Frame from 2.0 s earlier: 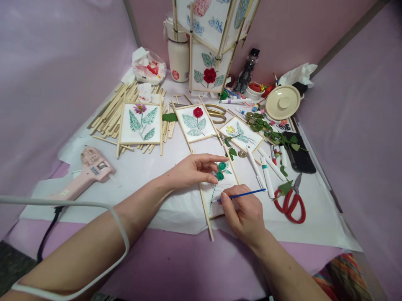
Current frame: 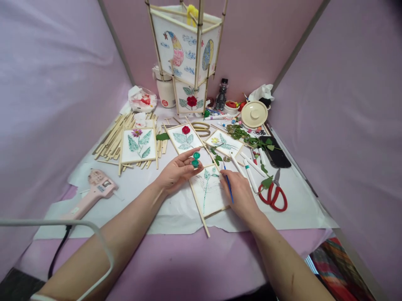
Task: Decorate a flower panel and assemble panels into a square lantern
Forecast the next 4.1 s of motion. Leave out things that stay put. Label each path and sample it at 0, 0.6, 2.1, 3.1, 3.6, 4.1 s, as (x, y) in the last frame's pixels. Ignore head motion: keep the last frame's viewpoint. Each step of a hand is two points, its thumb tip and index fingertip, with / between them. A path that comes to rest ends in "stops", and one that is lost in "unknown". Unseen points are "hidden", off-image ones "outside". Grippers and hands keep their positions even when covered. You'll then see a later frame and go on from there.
blue paintbrush: (227, 181) (224, 186) (254, 195) (233, 188) (231, 189) (235, 187)
small green paint pot: (196, 160) (197, 162) (208, 178) (206, 175) stops
stick-framed panel with green stem painting: (210, 190) (208, 196) stops
left hand: (196, 167)/(198, 149) (197, 170)/(200, 151) (206, 189)/(213, 169) (205, 184)/(212, 166) stops
right hand: (223, 180)/(219, 173) (223, 180)/(210, 174) (234, 190)/(225, 187) (220, 189)/(215, 195) (219, 190)/(214, 196) (222, 187)/(216, 192)

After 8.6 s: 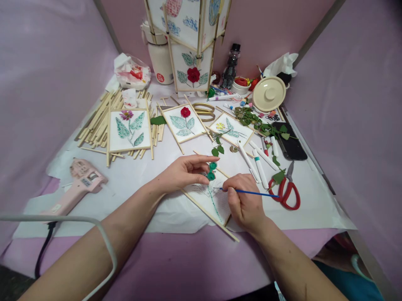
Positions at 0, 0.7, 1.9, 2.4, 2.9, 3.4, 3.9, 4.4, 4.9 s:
blue paintbrush: (247, 192) (247, 187) (244, 188) (242, 193) (242, 194) (239, 194) (242, 193) (239, 189) (239, 186)
right hand: (231, 189)/(225, 193) (232, 183)/(226, 187) (231, 183)/(225, 187) (228, 189)/(222, 194) (227, 188)/(221, 192) (225, 190)/(220, 193) (225, 189)/(220, 193) (222, 187)/(219, 191) (223, 186)/(219, 189)

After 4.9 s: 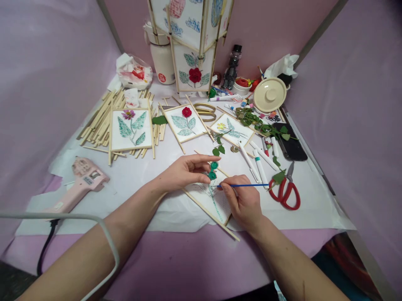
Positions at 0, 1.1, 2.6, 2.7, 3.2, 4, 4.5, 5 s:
blue paintbrush: (240, 186) (272, 178) (225, 187) (224, 189) (223, 187) (236, 184) (244, 181) (227, 180)
small green paint pot: (213, 171) (207, 158) (211, 175) (210, 176) (211, 173) (223, 173) (232, 170) (214, 171)
left hand: (211, 183)/(220, 160) (208, 169)/(210, 145) (210, 180)/(212, 166) (210, 180)/(213, 167) (210, 176)/(209, 159) (206, 160)/(203, 150) (209, 165)/(208, 157) (215, 176)/(215, 157)
right hand: (224, 185)/(220, 189) (259, 170)/(251, 162) (210, 184)/(206, 167) (213, 182)/(204, 170) (211, 178)/(205, 171) (225, 172)/(219, 168) (233, 170)/(229, 163) (214, 177)/(211, 171)

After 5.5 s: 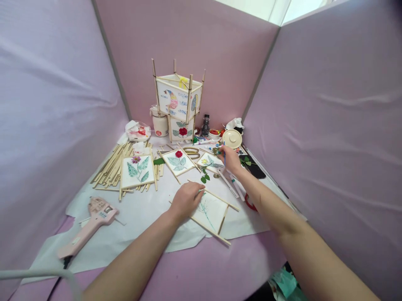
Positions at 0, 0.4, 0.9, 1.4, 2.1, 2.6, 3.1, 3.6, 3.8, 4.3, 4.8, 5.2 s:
blue paintbrush: (224, 154) (225, 153) (226, 152) (231, 165) (281, 224) (271, 204) (258, 178) (234, 187) (239, 182) (262, 188) (239, 195) (232, 195)
small green paint pot: (217, 151) (206, 149) stops
red-handled scissors: (250, 201) (248, 199) (247, 197) (262, 225) (266, 213) (262, 200) (251, 175) (260, 187) stops
green leaf: (258, 201) (258, 201) (258, 201) (258, 201) (259, 213) (255, 199) (252, 189) (249, 181) stops
paint-stained white wipe: (138, 149) (138, 149) (138, 149) (138, 149) (138, 149) (138, 149) (138, 149) (140, 147) (138, 128) (171, 133) (234, 249) (234, 240)
left hand: (203, 192)/(205, 189) (200, 191)/(205, 192) (201, 190)/(205, 191) (202, 189)/(202, 192) (203, 188)/(202, 190) (202, 189)/(201, 191) (192, 177)/(192, 177) (143, 148)/(135, 148) (136, 129)/(136, 131) (168, 131)/(168, 132) (235, 211)/(230, 218) (215, 204)/(225, 210)
right hand: (219, 156)/(218, 153) (208, 150)/(206, 149) (221, 149)/(216, 147) (220, 164)/(215, 162) (262, 221)/(270, 206) (265, 203)/(268, 204) (247, 177)/(251, 179) (227, 184)/(220, 181) (232, 179)/(226, 173) (249, 183)/(237, 175) (237, 190)/(234, 209) (228, 189)/(225, 205)

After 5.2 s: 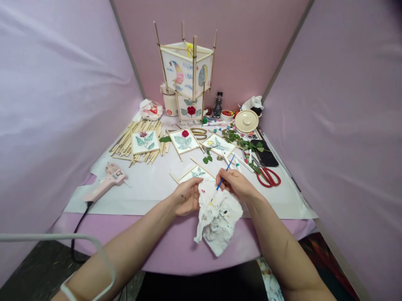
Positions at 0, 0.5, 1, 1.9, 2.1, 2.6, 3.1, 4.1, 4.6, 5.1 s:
blue paintbrush: (224, 176) (224, 176) (223, 171) (223, 171) (223, 169) (223, 169) (223, 168) (241, 160) (255, 161) (252, 166)
stick-framed panel with green stem painting: (197, 176) (197, 176) (197, 176) (197, 176) (197, 176) (197, 176) (197, 176) (197, 176) (197, 176) (205, 184)
paint-stained white wipe: (217, 217) (209, 215) (206, 216) (207, 207) (209, 209) (207, 212) (207, 212) (158, 107) (143, 114) (143, 114)
left hand: (206, 182)/(215, 190) (213, 196)/(216, 192) (212, 194)/(213, 184) (207, 180)/(211, 185) (211, 187)/(213, 185) (213, 188)/(212, 181) (213, 188)/(211, 182) (152, 104)/(149, 99) (182, 152)/(181, 149) (192, 168)/(195, 169)
right hand: (219, 169)/(216, 185) (219, 169)/(216, 182) (217, 173)/(218, 177) (219, 169)/(221, 175) (218, 169)/(222, 176) (216, 170)/(222, 178) (216, 169)/(222, 178) (238, 156)/(239, 165) (245, 157)/(242, 157) (242, 158)/(241, 157)

